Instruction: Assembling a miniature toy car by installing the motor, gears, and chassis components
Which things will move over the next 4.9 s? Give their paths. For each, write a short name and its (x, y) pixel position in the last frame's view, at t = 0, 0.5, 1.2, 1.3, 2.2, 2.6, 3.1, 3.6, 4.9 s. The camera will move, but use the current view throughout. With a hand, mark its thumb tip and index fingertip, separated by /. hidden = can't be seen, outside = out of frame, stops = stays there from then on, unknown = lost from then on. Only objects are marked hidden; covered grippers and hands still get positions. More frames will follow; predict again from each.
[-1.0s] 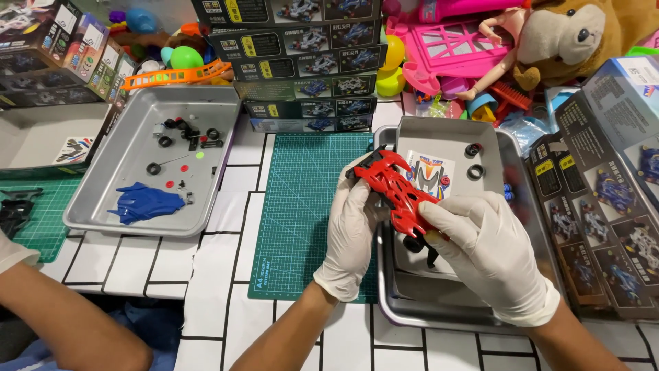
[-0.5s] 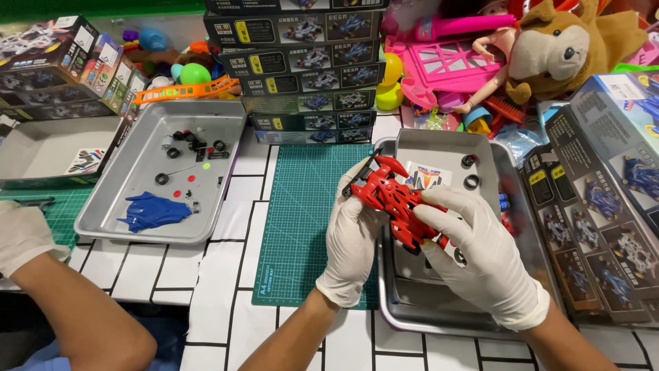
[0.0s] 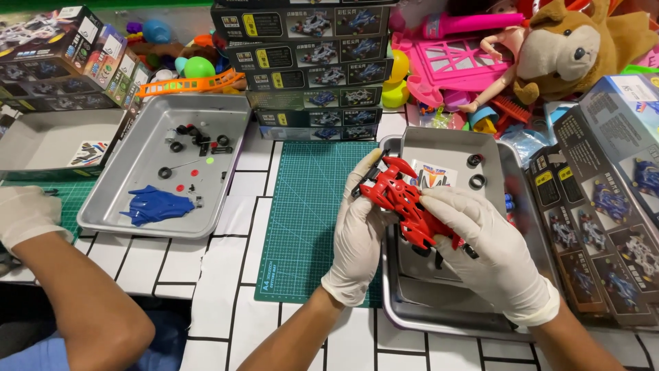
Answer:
red toy car with black chassis: (405, 205) (403, 205) (410, 208) (407, 208) (402, 211) (402, 211) (419, 195) (424, 191) (432, 193)
left hand: (378, 192)/(380, 154) (379, 186)/(383, 153) (384, 192)/(384, 159) (376, 192)/(378, 162) (401, 198)/(378, 167) (400, 198)/(379, 166) (412, 223)/(402, 158) (437, 221)/(399, 150) (437, 228)/(443, 181)
right hand: (449, 229)/(426, 202) (444, 232)/(425, 202) (437, 240)/(429, 199) (441, 245)/(429, 196) (446, 239)/(422, 208) (443, 242)/(424, 206) (455, 225)/(437, 192) (453, 224)/(444, 190) (450, 231)/(451, 188)

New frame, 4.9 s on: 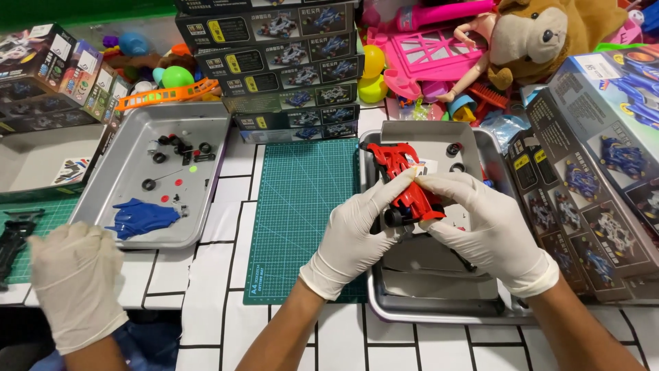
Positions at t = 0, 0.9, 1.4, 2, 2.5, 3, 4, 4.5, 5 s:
red toy car with black chassis: (404, 185) (402, 190) (400, 191) (399, 194) (397, 194) (395, 195) (389, 199) (385, 203) (383, 202)
small black plastic part: hidden hidden hidden hidden hidden hidden (453, 239) (453, 235) (444, 200)
left hand: (411, 220)/(412, 173) (404, 217)/(411, 182) (408, 221)/(413, 183) (368, 202)/(397, 170) (411, 219)/(414, 178) (413, 218)/(413, 183) (365, 203)/(387, 177) (365, 201)/(379, 181) (372, 204)/(377, 178)
right hand: (425, 222)/(422, 179) (435, 223)/(421, 189) (432, 222)/(422, 193) (425, 228)/(417, 198) (423, 228)/(415, 201) (421, 229)/(426, 200) (451, 198)/(442, 180) (443, 253)/(449, 235) (463, 206)/(445, 185)

